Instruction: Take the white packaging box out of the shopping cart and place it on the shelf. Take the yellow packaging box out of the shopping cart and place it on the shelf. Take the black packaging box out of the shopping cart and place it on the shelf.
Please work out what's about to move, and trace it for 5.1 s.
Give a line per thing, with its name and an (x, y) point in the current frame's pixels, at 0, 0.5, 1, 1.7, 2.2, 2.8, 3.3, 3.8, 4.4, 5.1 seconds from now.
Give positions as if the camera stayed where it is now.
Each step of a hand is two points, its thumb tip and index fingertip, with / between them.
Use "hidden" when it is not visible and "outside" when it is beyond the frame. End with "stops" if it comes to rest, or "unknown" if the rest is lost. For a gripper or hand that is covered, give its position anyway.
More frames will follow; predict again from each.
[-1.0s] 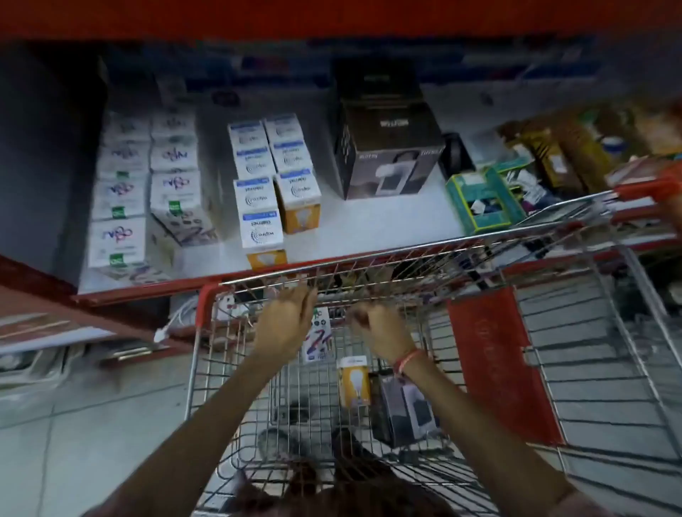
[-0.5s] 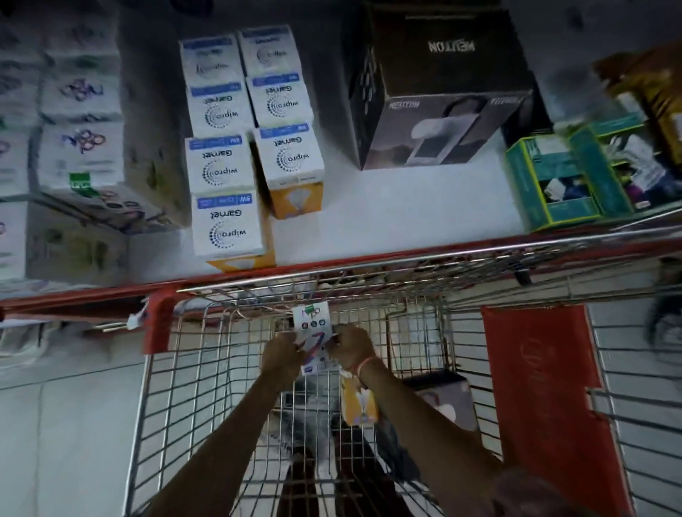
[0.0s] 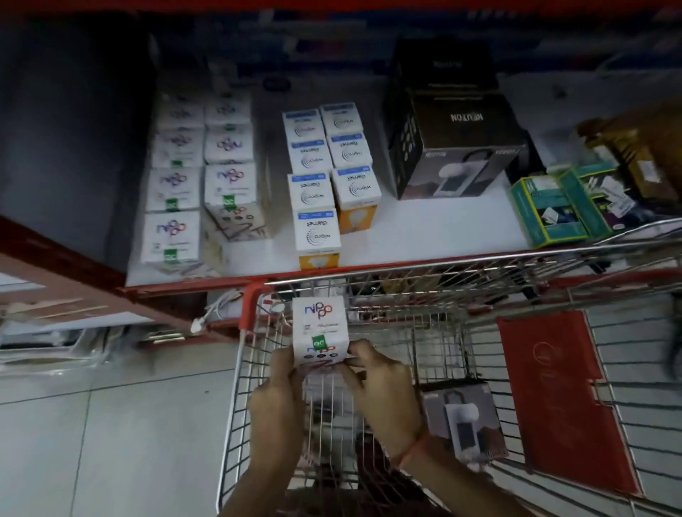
white Nippo bulb box: (321, 332) (248, 236) stops
yellow and white Wipro bulb box: (395, 385) (395, 385) (395, 385) (391, 376) (386, 313) (397, 222) (391, 231) stops
black Neuton box: (460, 423) (460, 423) (460, 423) (460, 423) (460, 423) (460, 423) (460, 423) (445, 400) (553, 227) (480, 206)
left hand: (305, 369)/(301, 354) (233, 267)/(223, 264) (251, 292)/(227, 266) (385, 391)/(383, 385) (377, 345)/(374, 340) (379, 251)/(368, 231) (393, 301)/(380, 280) (424, 419)/(401, 394) (478, 293)/(476, 234) (425, 252)/(430, 213)
right hand: (335, 367)/(345, 351) (290, 275)/(299, 277) (281, 280)/(286, 265) (392, 382)/(394, 372) (395, 338)/(408, 316) (406, 253)/(420, 243) (447, 320)/(453, 308) (452, 409)/(467, 389) (552, 294)/(614, 265) (520, 247)/(539, 237)

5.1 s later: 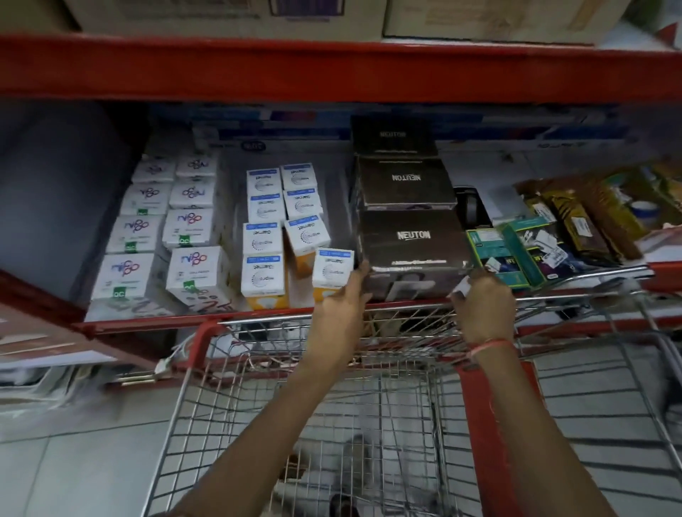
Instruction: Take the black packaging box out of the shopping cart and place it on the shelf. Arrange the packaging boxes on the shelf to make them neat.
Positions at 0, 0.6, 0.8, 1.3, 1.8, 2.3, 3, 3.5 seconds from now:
yellow and white Wipro bulb box: (332, 274) (332, 274) (332, 274) (330, 270) (320, 272) (300, 278) (296, 274) (296, 274)
yellow and white Wipro bulb box: (308, 242) (308, 242) (308, 242) (308, 242) (308, 242) (304, 234) (287, 232) (287, 232)
left hand: (361, 294)/(363, 259) (144, 270)/(136, 235) (147, 271)/(139, 235) (245, 262)/(226, 217) (281, 268)/(270, 236) (272, 244)/(255, 215) (136, 227)/(121, 193) (151, 229)/(142, 201)
right hand: (456, 292)/(473, 283) (198, 254)/(213, 264) (193, 260)/(210, 266) (316, 266)/(349, 249) (301, 279)/(329, 256) (311, 227)/(333, 213) (199, 219)/(202, 233) (186, 211)/(200, 246)

